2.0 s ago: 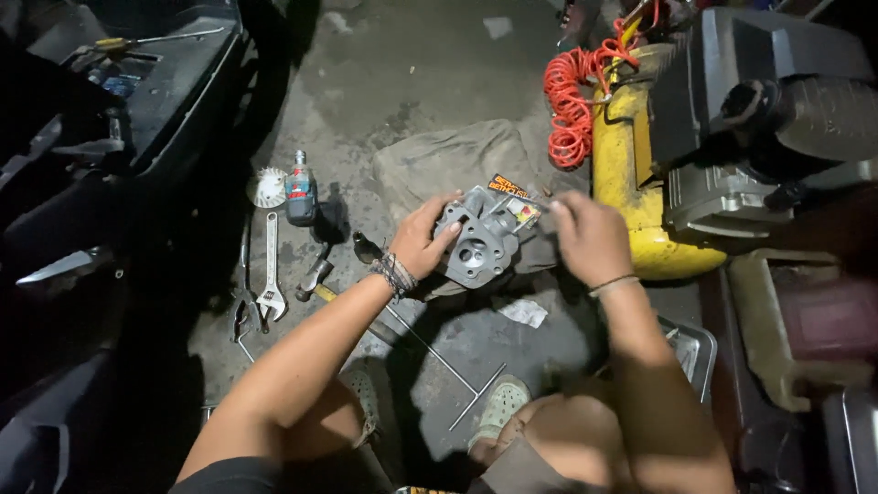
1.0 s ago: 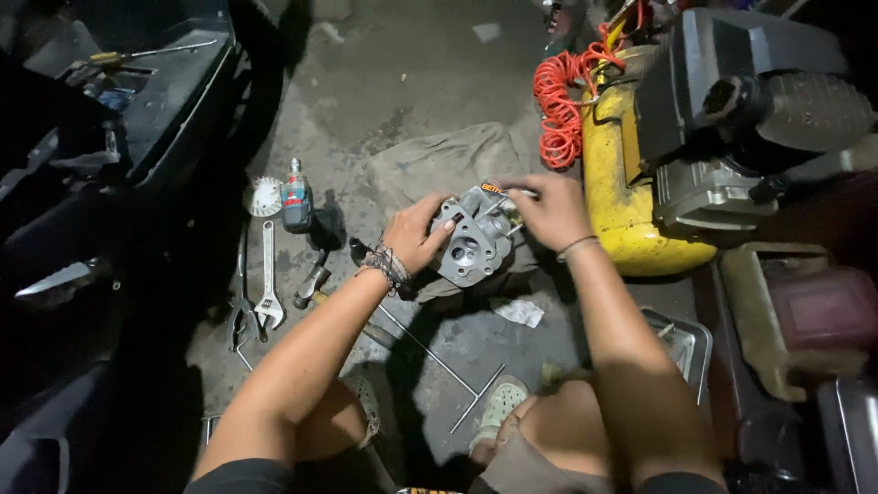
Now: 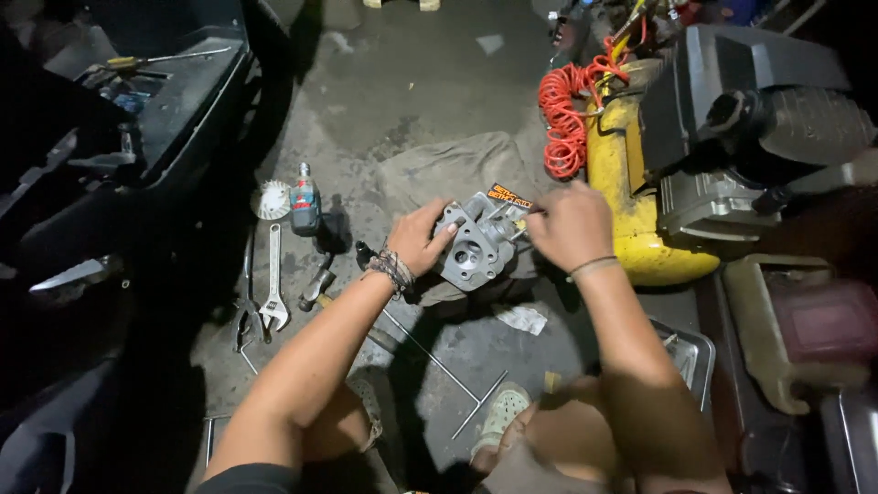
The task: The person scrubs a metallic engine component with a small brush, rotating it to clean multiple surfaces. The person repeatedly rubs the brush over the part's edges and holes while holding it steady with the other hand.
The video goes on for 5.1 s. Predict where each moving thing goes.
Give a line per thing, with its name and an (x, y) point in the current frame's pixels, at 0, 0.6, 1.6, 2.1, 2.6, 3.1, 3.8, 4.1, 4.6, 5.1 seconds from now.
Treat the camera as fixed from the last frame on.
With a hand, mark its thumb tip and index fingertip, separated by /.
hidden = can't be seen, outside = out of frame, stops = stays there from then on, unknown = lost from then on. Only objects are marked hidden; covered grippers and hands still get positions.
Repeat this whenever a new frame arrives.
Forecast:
silver engine cylinder head: (475, 243) (470, 237) (466, 230) (469, 225) (475, 223) (480, 221) (485, 221) (475, 217) (465, 218) (460, 215)
small metal brush: (528, 220) (523, 236) (546, 246) (540, 220) (506, 244) (511, 228) (523, 219) (536, 207) (500, 207) (484, 214)
left hand: (453, 228)/(451, 205) (447, 218)/(440, 203) (441, 207)/(436, 207) (444, 200)/(429, 195) (459, 213)/(441, 195) (463, 219)/(442, 191) (467, 215)/(449, 188) (453, 212)/(437, 190) (445, 211)/(430, 194) (447, 210)/(421, 181)
right hand: (535, 217)/(537, 210) (522, 249)/(513, 234) (546, 242)/(539, 237) (541, 226)/(539, 215) (508, 252)/(499, 245) (509, 242)/(508, 235) (522, 228)/(519, 215) (539, 217)/(540, 209) (505, 213)/(510, 208) (486, 227)/(485, 209)

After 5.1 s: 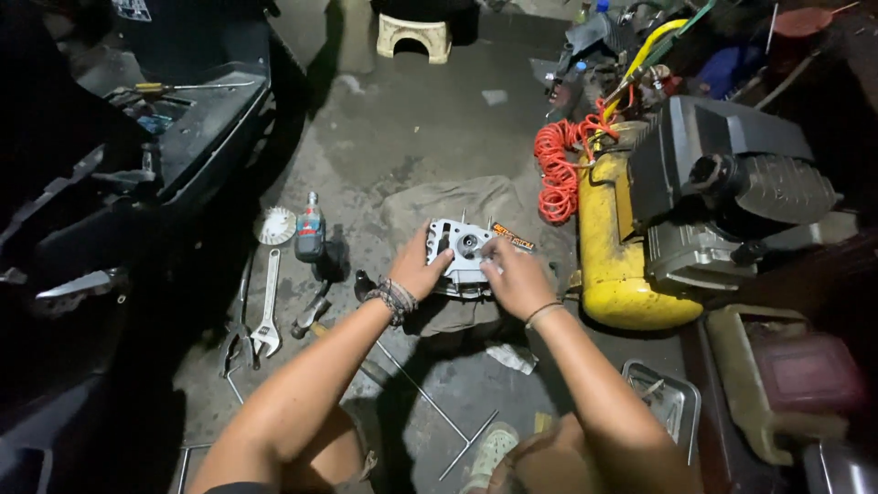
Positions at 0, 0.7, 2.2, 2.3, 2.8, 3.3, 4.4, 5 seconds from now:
right hand: (487, 270)/(487, 252) (492, 259)/(485, 251) (498, 244)/(496, 236) (490, 256)/(486, 251) (488, 250)/(490, 250) (483, 245)/(486, 243) (483, 251)/(490, 249) (487, 251)/(493, 249)

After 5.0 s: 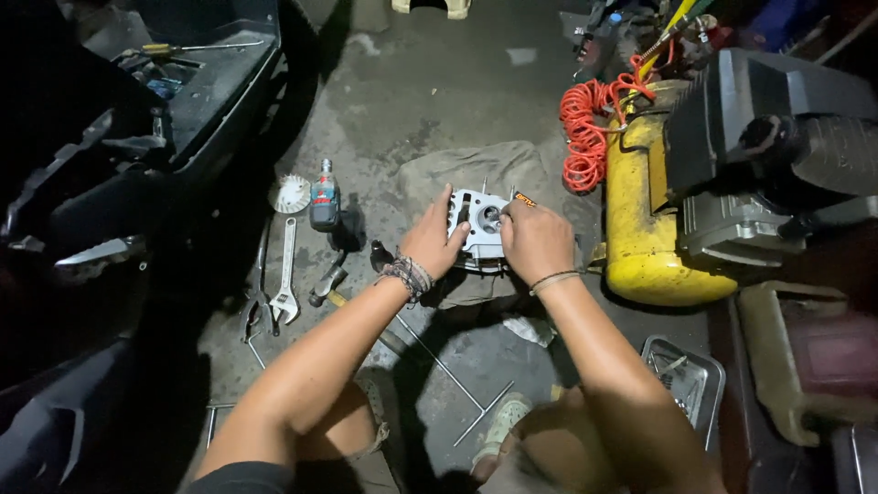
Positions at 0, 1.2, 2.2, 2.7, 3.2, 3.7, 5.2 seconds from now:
left hand: (465, 223)/(446, 187) (463, 224)/(446, 186) (464, 224)/(446, 186) (463, 225)/(446, 187) (463, 226)/(446, 187) (462, 225)/(444, 186) (489, 252)/(449, 188)
right hand: (507, 223)/(513, 221) (506, 228)/(508, 223) (504, 229)/(506, 225) (511, 224)/(507, 217) (496, 233)/(490, 228) (502, 230)/(493, 220) (512, 222)/(504, 211)

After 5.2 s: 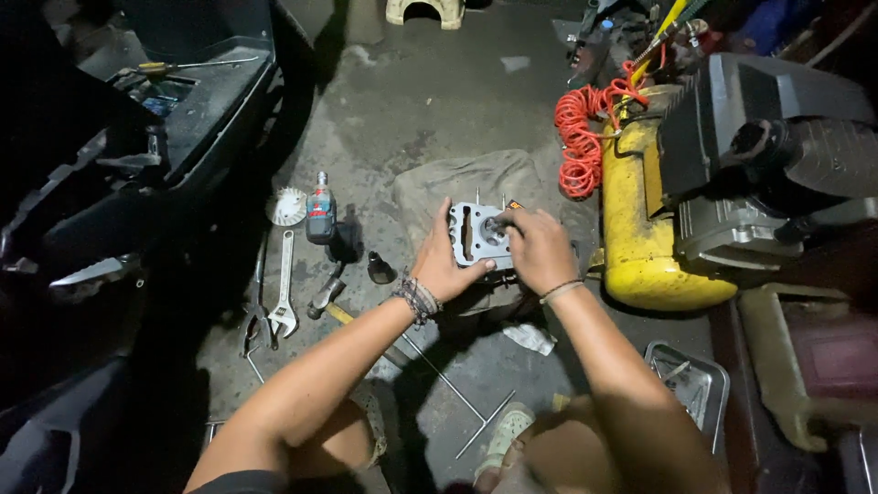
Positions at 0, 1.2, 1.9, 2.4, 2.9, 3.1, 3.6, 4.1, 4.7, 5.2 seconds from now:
small metal brush: (499, 229) (507, 234) (517, 239) stops
right hand: (511, 231)/(502, 221) (519, 240)/(512, 231) (532, 243)/(532, 235) (526, 244)/(519, 237) (527, 246)/(517, 238) (530, 248)/(519, 238) (529, 246)/(516, 244) (521, 247)/(510, 242) (526, 240)/(519, 233) (528, 241)/(515, 241)

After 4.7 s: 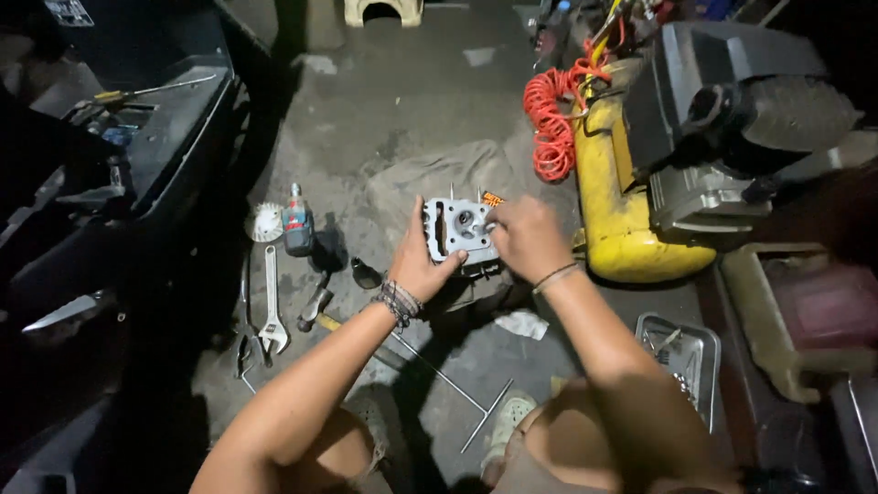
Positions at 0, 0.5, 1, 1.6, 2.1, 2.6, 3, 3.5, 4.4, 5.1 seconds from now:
small metal brush: (490, 228) (486, 232) (487, 235) (488, 232) (479, 235) (477, 236) (515, 234) (510, 265) (496, 259) (488, 257)
left hand: (463, 256)/(418, 197) (467, 263)/(432, 194) (469, 265)/(440, 192) (464, 265)/(434, 194) (462, 262)/(430, 192) (459, 256)/(423, 192) (461, 258)/(433, 194) (457, 261)/(448, 212) (461, 280)/(444, 196) (462, 278)/(446, 196)
right hand: (501, 228)/(494, 222) (502, 229)/(489, 230) (501, 232)/(488, 231) (502, 228)/(489, 228) (496, 234)/(483, 234) (496, 236)/(483, 235) (517, 243)/(507, 229) (515, 270)/(511, 266) (507, 259)/(506, 252) (494, 253)/(495, 249)

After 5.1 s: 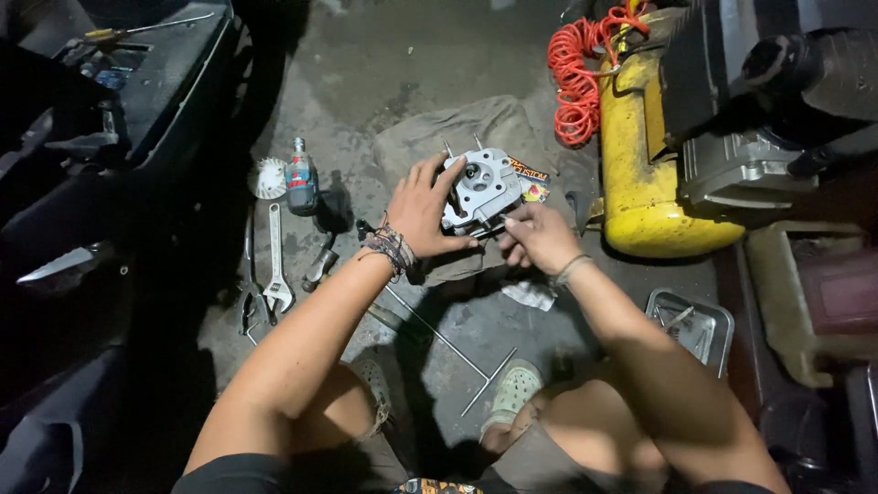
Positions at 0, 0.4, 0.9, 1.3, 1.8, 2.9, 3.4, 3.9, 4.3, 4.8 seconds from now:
small metal brush: (503, 225) (493, 226) (488, 238) (491, 230) (499, 229) (491, 229) (497, 229) (496, 226) (497, 227) (514, 220)
right hand: (510, 221)/(511, 217) (501, 215)/(496, 235) (490, 238)/(490, 257) (496, 230)/(494, 249) (500, 230)/(500, 244) (498, 229)/(498, 241) (505, 220)/(500, 234) (505, 220)/(496, 237) (505, 224)/(498, 241) (524, 220)/(519, 235)

